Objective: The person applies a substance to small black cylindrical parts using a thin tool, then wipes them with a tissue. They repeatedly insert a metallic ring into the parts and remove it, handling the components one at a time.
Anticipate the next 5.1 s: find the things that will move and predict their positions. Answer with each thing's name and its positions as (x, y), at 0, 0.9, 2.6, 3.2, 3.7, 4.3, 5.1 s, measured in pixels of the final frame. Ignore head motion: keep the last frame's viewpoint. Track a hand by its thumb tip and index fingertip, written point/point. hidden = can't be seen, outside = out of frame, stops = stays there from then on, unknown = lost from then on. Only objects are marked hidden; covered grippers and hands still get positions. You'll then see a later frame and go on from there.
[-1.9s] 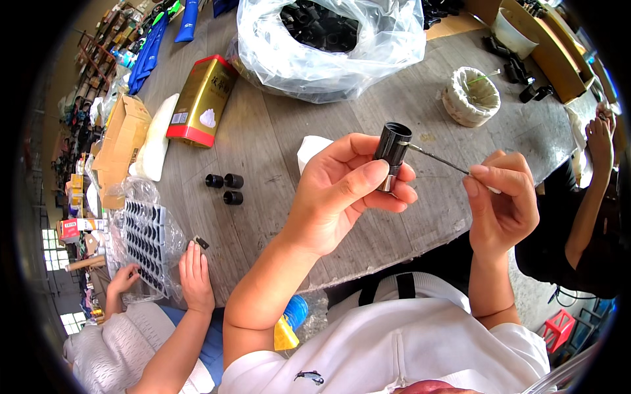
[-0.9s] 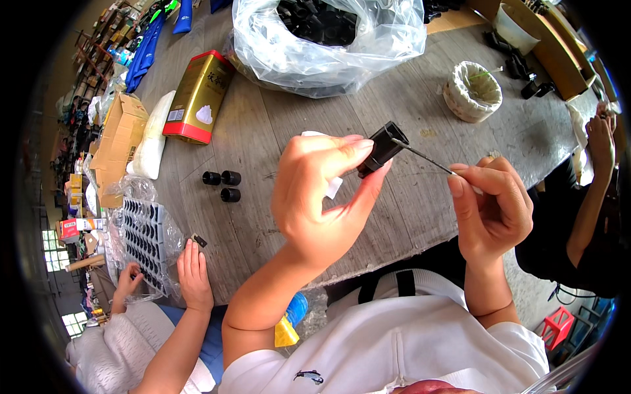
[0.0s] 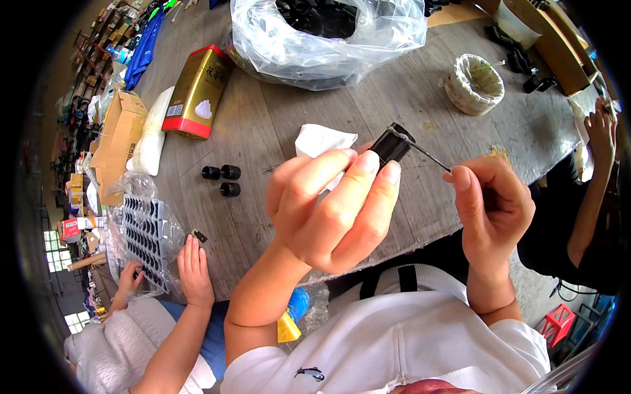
black cylindrical housing with chrome end: (388, 148) (396, 157) (119, 147) (141, 127) (149, 113) (194, 99) hidden
thin metal applicator rod: (428, 155) (434, 166) (493, 106) stops
short black cylindrical insert: (231, 172) (231, 172) (231, 172) (272, 128) (313, 199) (311, 190) (307, 187)
left hand: (369, 166)/(390, 172) (389, 170)/(375, 151) (90, 161)/(103, 144) (116, 131)/(132, 105) (117, 116)/(130, 81) (165, 112)/(188, 92) (164, 109)/(184, 91)
right hand: (456, 173)/(459, 179) (455, 168)/(455, 191) (266, 167)/(244, 159) (285, 129)/(285, 116) (284, 188)/(271, 185) (288, 211)/(287, 202) (288, 206)/(285, 195)

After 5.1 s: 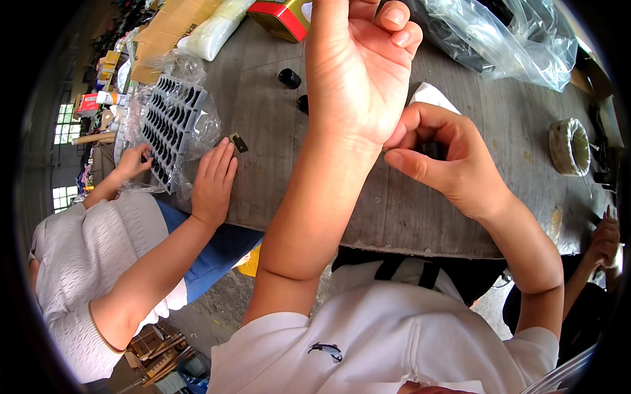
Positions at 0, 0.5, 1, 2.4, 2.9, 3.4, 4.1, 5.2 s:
black cylindrical housing with chrome end: hidden hidden hidden (387, 37) (418, 72) (420, 92) (426, 87) (431, 94)
short black cylindrical insert: (432, 151) (432, 157) (411, 222) (466, 96) (475, 58) (468, 72) (468, 80) (474, 81)
left hand: outside outside outside (387, 55)/(374, 28) (409, 95)/(395, 49) (418, 117)/(412, 68) (417, 108)/(407, 81) (429, 121)/(413, 94)
right hand: (393, 158)/(393, 144) (397, 167)/(397, 162) (394, 262)/(393, 240) (474, 114)/(450, 81) (485, 113)/(496, 66) (472, 133)/(482, 74) (463, 136)/(482, 72) (464, 136)/(481, 86)

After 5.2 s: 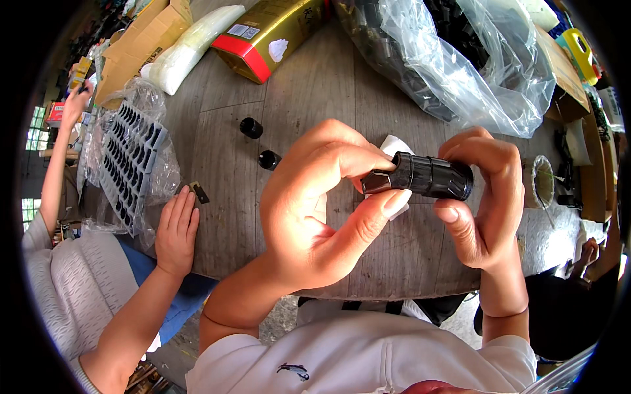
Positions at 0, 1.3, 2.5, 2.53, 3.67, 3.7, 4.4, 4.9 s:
black cylindrical housing with chrome end: (402, 174) (416, 187) (421, 197) (428, 210) (411, 189) (411, 190) (419, 202) (435, 215)
short black cylindrical insert: (453, 180) (453, 194) (419, 245) (424, 257) (360, 178) (359, 178) (373, 210) (416, 243)
left hand: (398, 203)/(384, 174) (408, 217)/(386, 180) (420, 261)/(423, 167) (420, 265)/(426, 176) (297, 153)/(449, 157) (295, 155)/(449, 158) (353, 210)/(434, 167) (429, 256)/(436, 170)
right hand: (432, 224)/(454, 159) (453, 217)/(435, 203) (407, 297)/(451, 118) (403, 298)/(445, 120) (449, 245)/(455, 165) (449, 243)/(454, 166) (453, 248)/(451, 178) (515, 142)/(467, 153)

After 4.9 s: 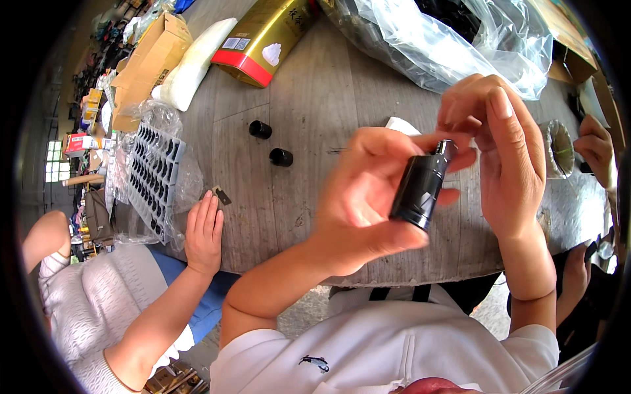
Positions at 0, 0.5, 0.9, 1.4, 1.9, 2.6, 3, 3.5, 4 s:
black cylindrical housing with chrome end: (421, 187) (403, 162) (406, 171) (442, 129) (474, 111) stops
short black cylindrical insert: (409, 219) (403, 190) (411, 202) hidden hidden hidden hidden hidden hidden
left hand: (422, 231)/(424, 142) (401, 183)/(397, 121) (412, 200)/(385, 133) (398, 176)/(396, 99) (428, 265)/(469, 223) outside (421, 237)/(444, 196) (469, 36)/(473, 37) (440, 39)/(450, 10)
right hand: (504, 100)/(459, 122) (427, 185)/(409, 108) (440, 192)/(399, 104) (450, 141)/(451, 115) (485, 128)/(503, 107) (448, 122)/(457, 124) (444, 132)/(470, 143) (515, 242)/(543, 262) (473, 223)/(490, 238)

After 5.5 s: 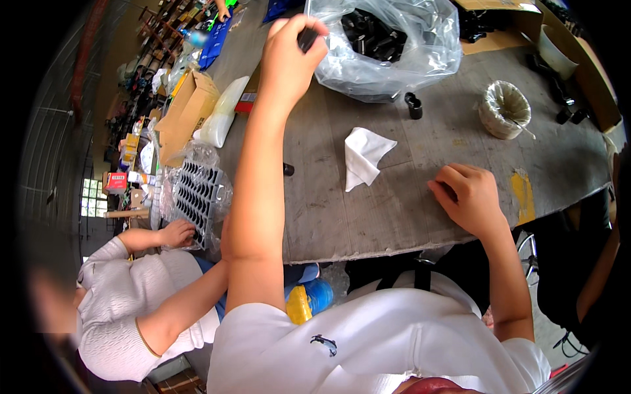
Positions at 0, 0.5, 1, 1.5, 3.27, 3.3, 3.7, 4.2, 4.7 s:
thin metal applicator rod: (520, 126) (520, 126) (520, 126) hidden (518, 124) (519, 124) (518, 116) (521, 111) (526, 110)
black cylindrical housing with chrome end: hidden hidden hidden hidden (431, 136) (434, 139) (420, 140) stops
black cylindrical housing: (308, 38) (322, 123) hidden hidden (315, 126) stops
black cylindrical housing: (305, 43) (336, 139) hidden hidden (320, 142) stops
left hand: (320, 39)/(320, 34) (345, 138)/(335, 120) (297, 203)/(294, 185) (328, 327)/(328, 320) (442, 157)/(431, 110) (443, 158)/(433, 111) (428, 158)/(418, 120) (421, 154)/(408, 125) (424, 157)/(413, 128)
right hand: (438, 187)/(446, 185) (440, 183)/(450, 183) (445, 175)/(452, 172) (444, 173)/(449, 171) (523, 142)/(531, 134) (524, 140)/(531, 133) (531, 129)/(532, 124) (532, 123)/(539, 126) (534, 126)/(537, 135)

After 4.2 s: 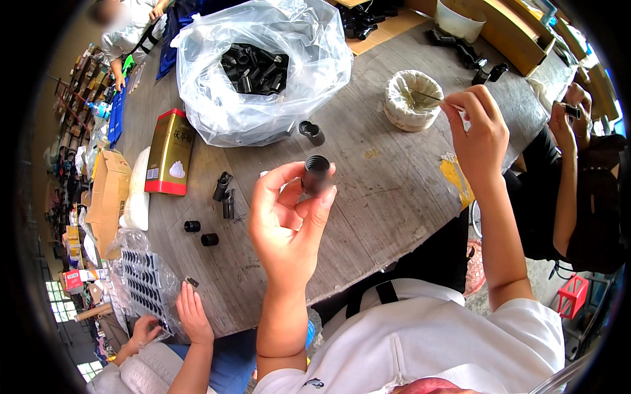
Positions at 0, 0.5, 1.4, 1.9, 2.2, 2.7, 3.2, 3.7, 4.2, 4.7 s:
thin metal applicator rod: (432, 98) (436, 92) (433, 95) (437, 93) (438, 94) (386, 171) (391, 163) (396, 154) (391, 168) (390, 164)
black cylindrical housing with chrome end: (315, 174) (321, 174) (331, 179) (332, 178) (326, 180) (337, 183) (334, 185) (335, 187) (321, 175) (324, 176)
left hand: (329, 192)/(306, 165) (333, 194)/(313, 166) (340, 201)/(319, 172) (342, 201)/(322, 172) (337, 198)/(328, 171) (335, 198)/(336, 168) (313, 195)/(343, 175) (307, 191)/(349, 177) (328, 192)/(312, 168) (297, 187)/(337, 170)
right hand: (447, 104)/(455, 105) (450, 105)/(455, 113) (448, 104)/(452, 105) (450, 101)/(452, 110) (454, 106)/(457, 106) (407, 178)/(417, 167) (409, 174)/(419, 162) (412, 164)/(418, 157) (409, 176)/(417, 170) (409, 174)/(416, 167)

